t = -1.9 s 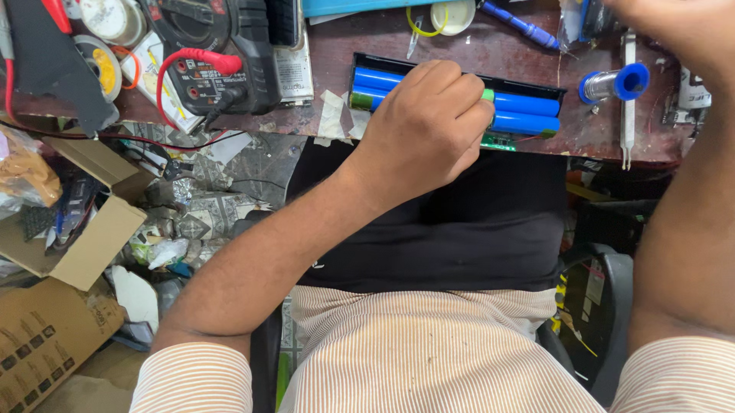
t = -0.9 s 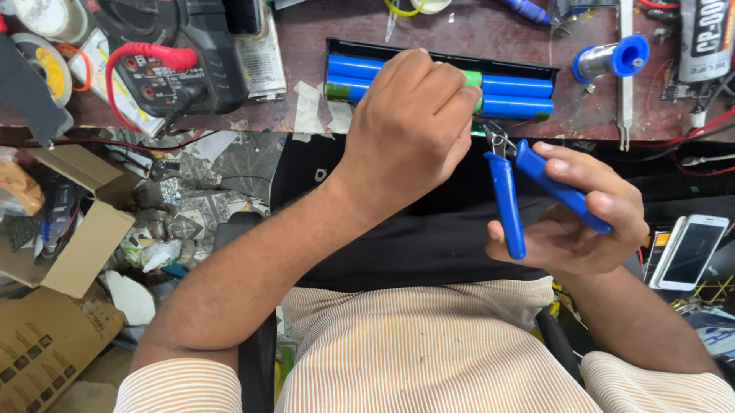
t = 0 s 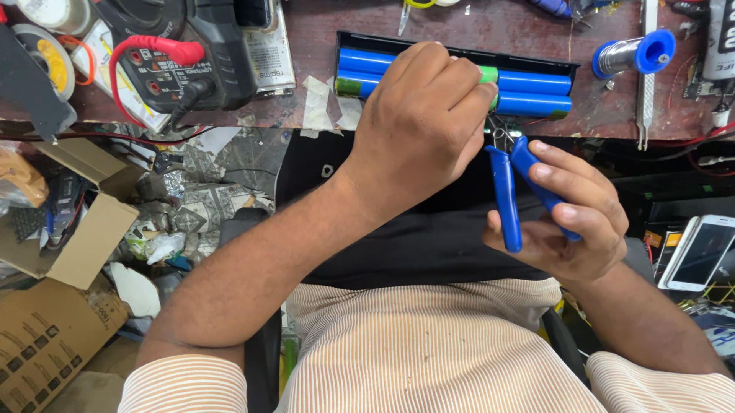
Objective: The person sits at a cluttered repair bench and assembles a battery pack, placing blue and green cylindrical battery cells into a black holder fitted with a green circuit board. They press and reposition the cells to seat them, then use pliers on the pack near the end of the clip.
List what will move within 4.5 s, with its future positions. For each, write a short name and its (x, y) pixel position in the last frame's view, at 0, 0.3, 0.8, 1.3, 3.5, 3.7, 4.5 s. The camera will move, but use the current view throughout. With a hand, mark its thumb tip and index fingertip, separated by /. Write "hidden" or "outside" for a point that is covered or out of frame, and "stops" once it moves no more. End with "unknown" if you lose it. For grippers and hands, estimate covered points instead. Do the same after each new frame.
left hand: (470, 109)/(482, 96) (476, 108)/(486, 92) (480, 103)/(486, 94) (476, 108)/(482, 90) (437, 104)/(476, 75) (408, 92)/(441, 60) (396, 113)/(383, 51)
right hand: (478, 222)/(559, 198) (474, 223)/(532, 197) (478, 213)/(545, 195) (489, 202)/(532, 191) outside unknown

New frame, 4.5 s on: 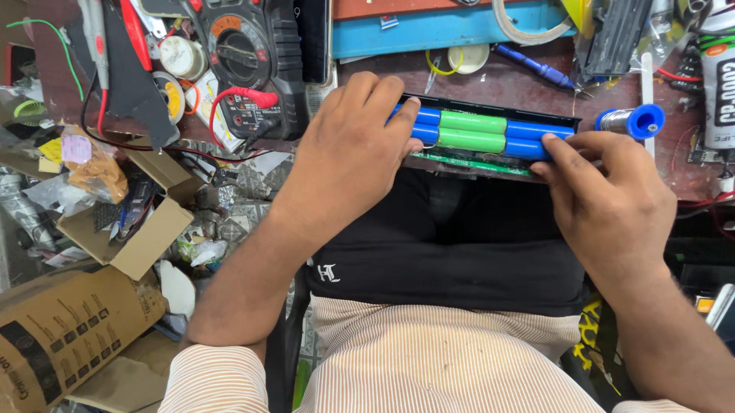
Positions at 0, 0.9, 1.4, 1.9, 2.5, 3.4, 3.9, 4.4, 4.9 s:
left hand: (421, 155)/(414, 106) (411, 138)/(409, 132) (417, 134)/(413, 129) (415, 141)/(417, 129) (384, 127)/(390, 107) (382, 143)/(380, 136) (381, 141)/(382, 130) (387, 145)/(393, 125) (377, 134)/(380, 131)
right hand: (538, 167)/(549, 142) (534, 160)/(541, 139) (533, 158)/(540, 139) (532, 170)/(543, 148) (535, 169)/(544, 146) (553, 186)/(552, 151) (544, 187)/(559, 150) (546, 172)/(562, 147) (540, 169)/(558, 151)

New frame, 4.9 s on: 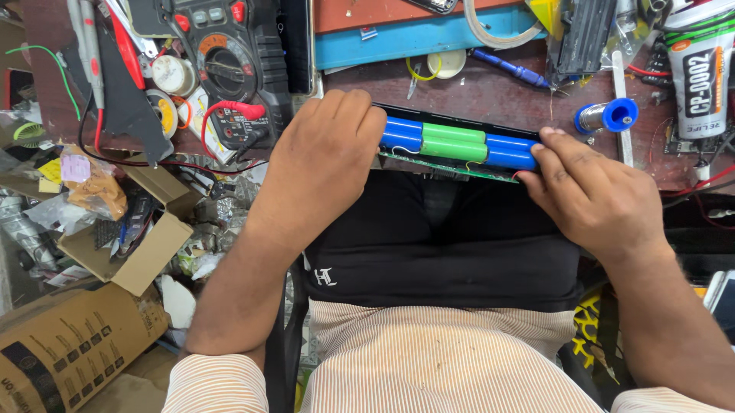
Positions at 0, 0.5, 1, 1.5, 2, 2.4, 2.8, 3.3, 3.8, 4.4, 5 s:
left hand: (365, 140)/(367, 137) (374, 121)/(377, 106) (375, 117)/(378, 112) (364, 142)/(383, 114) (375, 136)/(375, 125) (371, 139)/(377, 115) (392, 145)/(396, 110) (458, 172)/(451, 135) (459, 164)/(450, 137) (424, 136)/(429, 106) (419, 159)/(415, 107)
right hand: (525, 167)/(541, 148) (527, 169)/(543, 148) (528, 171)/(546, 148) (526, 176)/(542, 154) (527, 173)/(541, 150) (537, 168)/(545, 144) (544, 176)/(545, 152) (546, 182)/(553, 161) (538, 181)/(545, 168) (542, 173)/(556, 152) (474, 176)/(493, 125)

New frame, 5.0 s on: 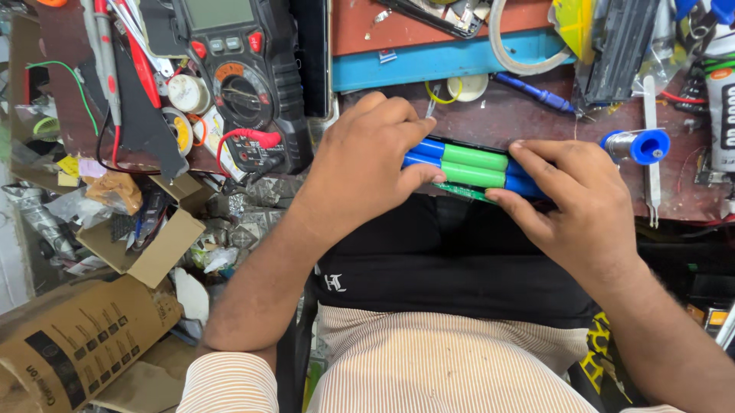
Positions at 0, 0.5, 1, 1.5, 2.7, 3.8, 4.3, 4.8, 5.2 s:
left hand: (435, 178)/(433, 126) (435, 181)/(434, 134) (390, 135)/(400, 109) (395, 167)/(380, 124) (394, 155)/(396, 113) (406, 163)/(397, 129) (463, 191)/(450, 176) (459, 198)/(447, 182) (457, 198)/(452, 191)
right hand: (492, 195)/(514, 146) (493, 196)/(513, 149) (490, 195)/(510, 146) (490, 183)/(509, 138) (501, 192)/(507, 142) (562, 186)/(567, 165) (531, 206)/(549, 202) (534, 202)/(543, 207) (533, 205)/(534, 213)

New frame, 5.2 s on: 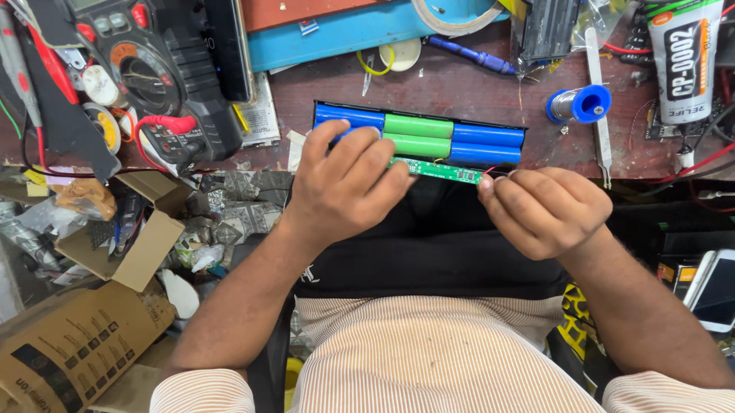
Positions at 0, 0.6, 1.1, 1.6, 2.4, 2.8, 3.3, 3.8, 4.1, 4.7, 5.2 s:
left hand: (408, 173)/(401, 166) (422, 176)/(432, 175) (412, 184)/(422, 182) (423, 180)/(434, 175) (404, 184)/(415, 187) (408, 184)/(420, 186) (357, 206)/(348, 184) (408, 197)/(419, 180) (426, 183)/(430, 169) (416, 187)/(420, 179) (427, 163)/(415, 133)
right hand: (487, 174)/(488, 183) (483, 177)/(487, 193) (480, 175)/(487, 193) (479, 173)/(487, 191) (478, 172)/(487, 191) (476, 173)/(485, 188) (479, 171)/(484, 188) (479, 176)/(487, 188) (477, 172)/(486, 187) (476, 172)/(486, 187) (491, 174)/(505, 169)

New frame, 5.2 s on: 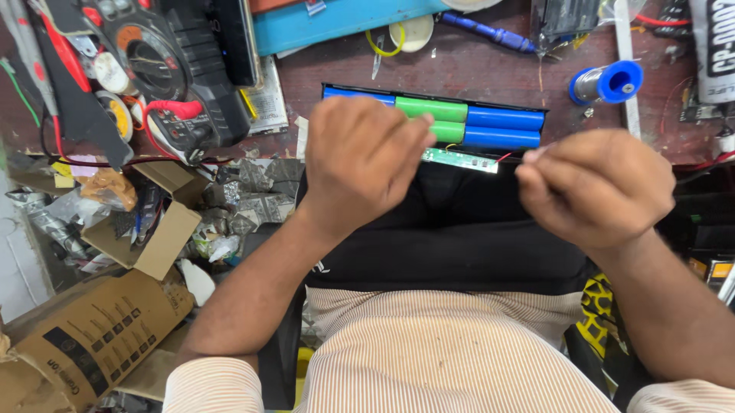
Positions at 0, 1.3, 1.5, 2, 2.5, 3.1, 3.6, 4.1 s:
battery pack with blue and green cells, black holder and circuit board: (431, 123) (442, 114) (435, 114) (429, 112) (393, 96) (427, 108) (435, 114) (434, 121)
left hand: (441, 149)/(429, 117) (439, 121)/(427, 102) (437, 126)/(425, 100) (426, 125)/(408, 96) (368, 93)/(360, 84) (380, 109)/(406, 83) (392, 129)/(385, 94) (389, 112)/(391, 106)
right hand: (510, 160)/(526, 154) (489, 141)/(502, 100) (491, 136)/(495, 105) (487, 135)/(490, 126) (444, 119)/(445, 115) (507, 133)/(496, 123) (484, 141)/(506, 122) (479, 141)/(492, 105)

